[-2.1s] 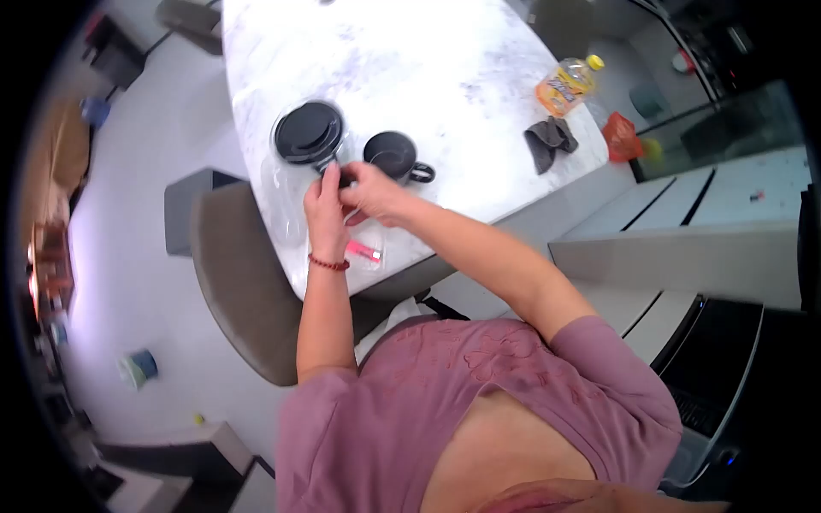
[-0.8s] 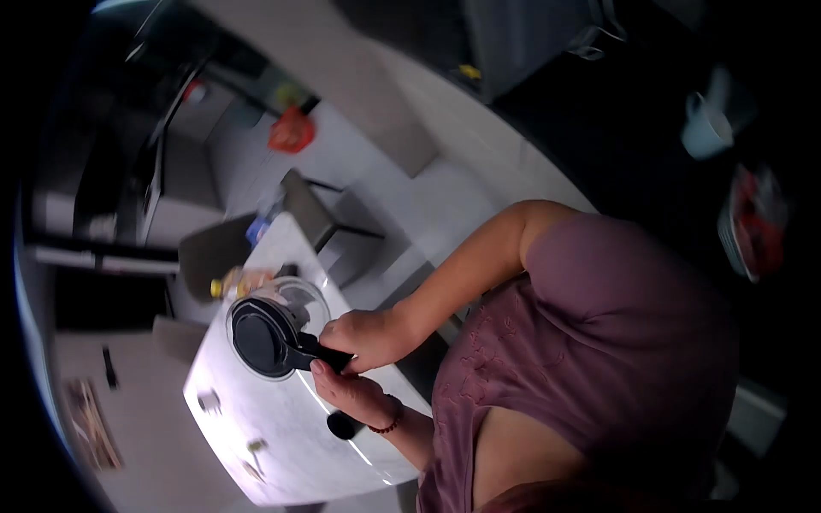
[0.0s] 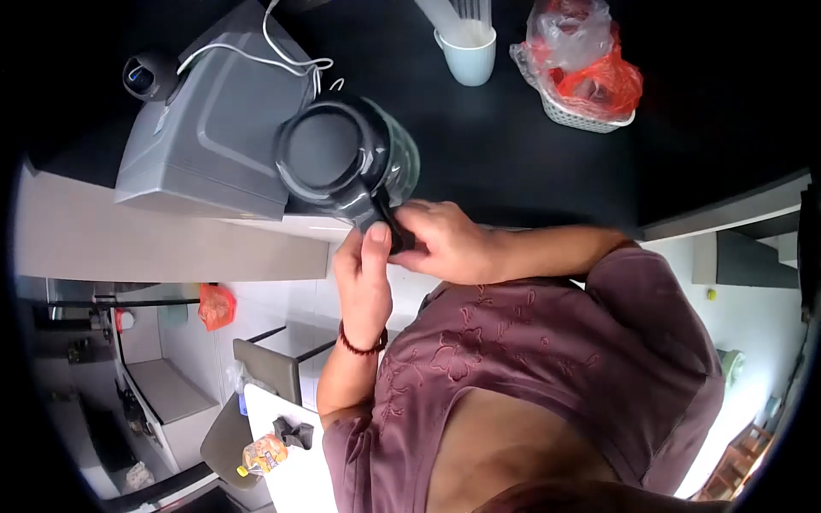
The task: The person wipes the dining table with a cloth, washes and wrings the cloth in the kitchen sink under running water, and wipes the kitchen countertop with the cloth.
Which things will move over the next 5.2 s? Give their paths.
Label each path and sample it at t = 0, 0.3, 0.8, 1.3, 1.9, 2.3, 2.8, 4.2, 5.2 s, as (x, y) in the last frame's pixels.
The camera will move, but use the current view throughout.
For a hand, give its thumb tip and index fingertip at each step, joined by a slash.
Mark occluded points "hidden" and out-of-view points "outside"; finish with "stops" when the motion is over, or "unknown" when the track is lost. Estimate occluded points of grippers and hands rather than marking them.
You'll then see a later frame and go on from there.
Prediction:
glass teapot with black lid: (346, 156) (387, 111) (392, 60) (399, 59) stops
clear plastic tray with pink lighter: (453, 477) (453, 477) (453, 477) (453, 477) (453, 477) (453, 477) (459, 481) (461, 472) (435, 469)
clear oblong plastic case: outside outside outside outside outside outside outside (460, 486) (429, 487)
left hand: (375, 224)/(388, 246) (392, 143)/(412, 171) (371, 74)/(395, 99) (356, 148)/(362, 143) (316, 394)/(319, 381) (408, 466)/(403, 459) (480, 494)/(483, 493) (490, 475)/(483, 495) (446, 488)/(443, 495)
right hand: (396, 261)/(403, 234) (403, 190)/(415, 177) (382, 117)/(392, 112) (378, 189)/(372, 173) (333, 388)/(337, 393) (416, 461)/(423, 460) (432, 479)/(429, 472) (433, 472)/(433, 471) (402, 474)/(405, 460)

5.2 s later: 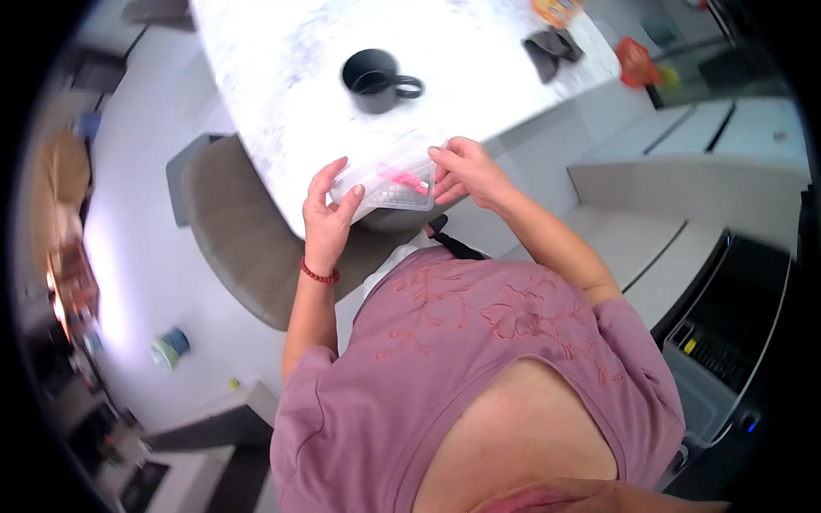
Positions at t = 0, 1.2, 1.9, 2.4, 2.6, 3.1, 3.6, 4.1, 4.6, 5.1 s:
clear plastic tray with pink lighter: (391, 182) (572, 436) (617, 399) stops
clear oblong plastic case: (382, 168) (580, 448) (623, 411) stops
black mug: (372, 81) (372, 81) (372, 81) (372, 81) (372, 81) (372, 81) (372, 81) (372, 81) (370, 79) (420, 99)
left hand: (361, 188)/(346, 161) (590, 431)/(602, 433) (640, 395)/(650, 386) (638, 402)/(650, 389) (635, 398)/(648, 389) (600, 268)/(599, 269) (424, 148)/(420, 132) (365, 137)/(351, 116) (362, 126)/(360, 126) (433, 134)/(434, 135)
right hand: (431, 150)/(437, 163) (562, 473)/(553, 467) (599, 432)/(597, 421) (602, 438)/(603, 427) (601, 428)/(605, 415) (638, 328)/(634, 313) (473, 172)/(461, 163) (414, 107)/(423, 84) (404, 86)/(408, 94) (448, 117)/(446, 136)

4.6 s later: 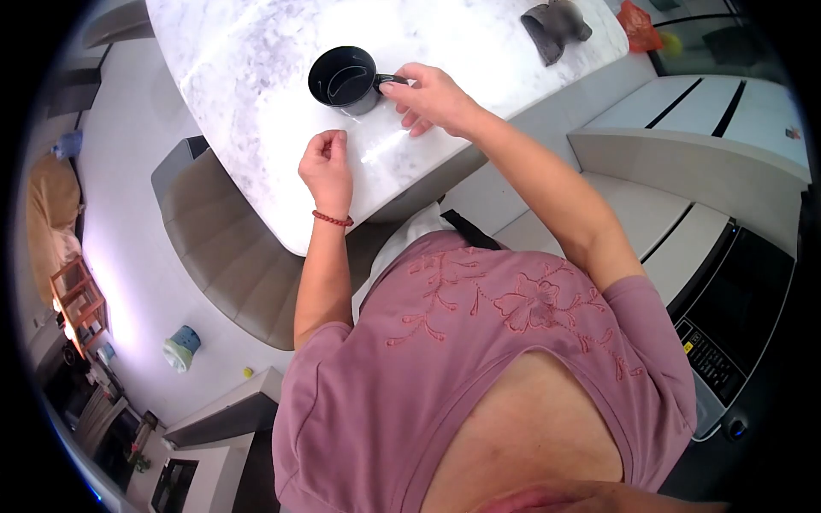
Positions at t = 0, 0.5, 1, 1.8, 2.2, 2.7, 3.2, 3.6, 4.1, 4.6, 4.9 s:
black mug: (345, 81) (405, 98) (599, 200) (556, 449) (540, 459) (545, 451) (545, 451) hidden hidden hidden hidden
left hand: (342, 134)/(340, 133) (423, 141)/(424, 140) (557, 235)/(561, 230) (544, 444)/(539, 445) (536, 453)/(530, 454) (550, 439)/(546, 440) (562, 307)/(557, 311) (506, 220)/(506, 218) (487, 219)/(489, 215) (433, 204)/(435, 206) (383, 185)/(380, 187)
right hand: (385, 89)/(391, 94) (439, 121)/(439, 140) (600, 243)/(584, 247) (537, 464)/(528, 458) (523, 471)/(518, 463) (530, 452)/(533, 445) (583, 360)/(578, 352) (560, 257)/(552, 254) (541, 237)/(532, 236) (539, 237)/(531, 235) (445, 196)/(440, 194)

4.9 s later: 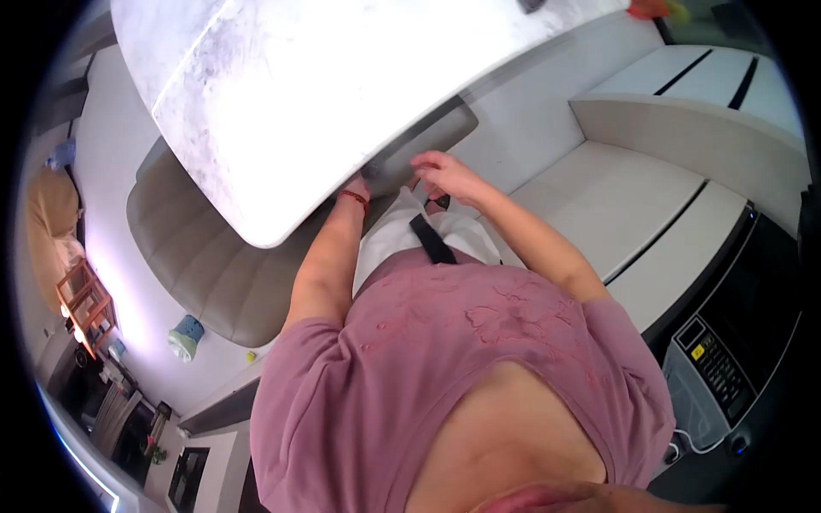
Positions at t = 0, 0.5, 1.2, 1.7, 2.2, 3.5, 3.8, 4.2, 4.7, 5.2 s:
water bottle with blue label: (382, 166) (407, 161) (445, 153) (540, 150) (504, 83) outside outside stops
dark gray cloth: (530, 5) (530, 5) (530, 5) (530, 5) (530, 5) outside outside outside outside outside
left hand: (358, 161)/(357, 164) (338, 152)/(334, 155) (455, 174)/(442, 151) (543, 193)/(540, 140) (529, 135)/(513, 81) outside outside outside outside (542, 45)/(552, 12)
right hand: (416, 171)/(412, 168) (367, 161)/(365, 152) (464, 190)/(456, 176) (538, 200)/(521, 178) (528, 155)/(507, 136) outside outside outside (561, 21)/(550, 10) (561, 32)/(557, 4)

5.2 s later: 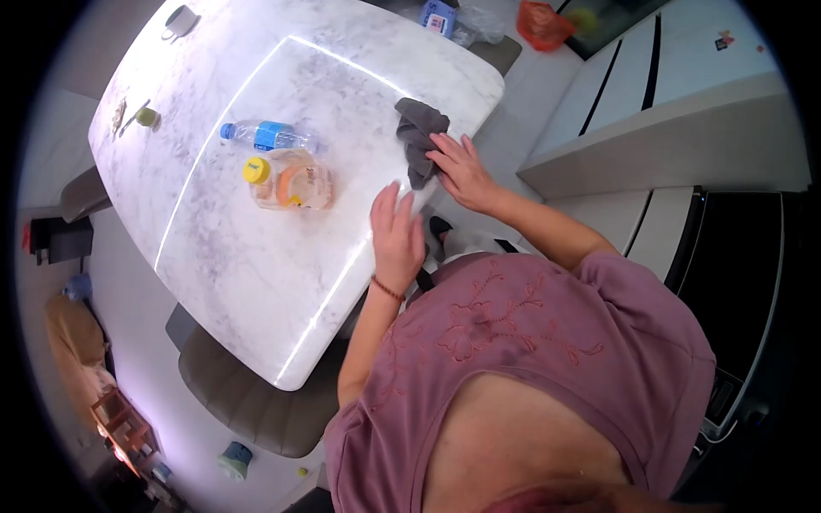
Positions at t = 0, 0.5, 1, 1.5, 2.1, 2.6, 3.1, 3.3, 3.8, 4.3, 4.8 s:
dark gray cloth: (419, 137) (426, 79) (358, 7) (419, 85) (437, 31) outside (425, 64) (427, 103) (436, 63) (407, 13) (466, 79)
left hand: (415, 218)/(410, 192) (445, 130)/(432, 92) (362, 46)/(345, 25) (440, 145)/(423, 111) (446, 85)/(443, 53) (378, 38)/(367, 17) (440, 118)/(430, 84) (444, 163)/(435, 125) (450, 114)/(448, 84) (410, 51)/(412, 31) (469, 116)/(469, 101)
right hand: (442, 174)/(429, 153) (452, 108)/(442, 98) (369, 30)/(354, 15) (454, 121)/(431, 104) (462, 74)/(448, 51) (388, 27)/(375, 12) (454, 99)/(438, 75) (457, 135)/(440, 112) (467, 106)/(454, 79) (431, 46)/(419, 28) (487, 108)/(475, 91)

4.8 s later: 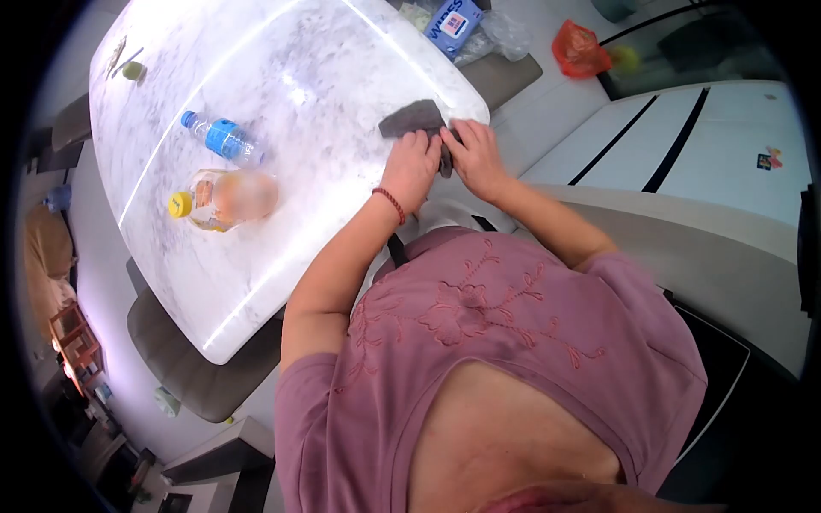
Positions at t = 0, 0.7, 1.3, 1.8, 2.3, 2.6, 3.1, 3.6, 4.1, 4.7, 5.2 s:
dark gray cloth: (419, 128) (419, 113) (401, 58) (422, 111) (382, 34) (392, 48) (421, 141) (401, 149) (386, 71) (389, 49) (440, 126)
left hand: (428, 157)/(433, 140) (413, 148)/(410, 117) (396, 70)/(387, 48) (419, 137)/(415, 111) (376, 39)/(370, 19) (384, 53)/(381, 33) (408, 184)/(413, 152) (403, 162)/(389, 134) (372, 49)/(359, 27) (368, 25)/(358, 3) (431, 111)/(426, 82)
right hand: (454, 150)/(445, 129) (429, 140)/(420, 109) (406, 62)/(395, 43) (431, 119)/(420, 99) (377, 27)/(374, 17) (392, 39)/(388, 31) (427, 161)/(429, 148) (408, 130)/(408, 113) (366, 25)/(372, 15) (367, 1)/outside (432, 84)/(434, 78)

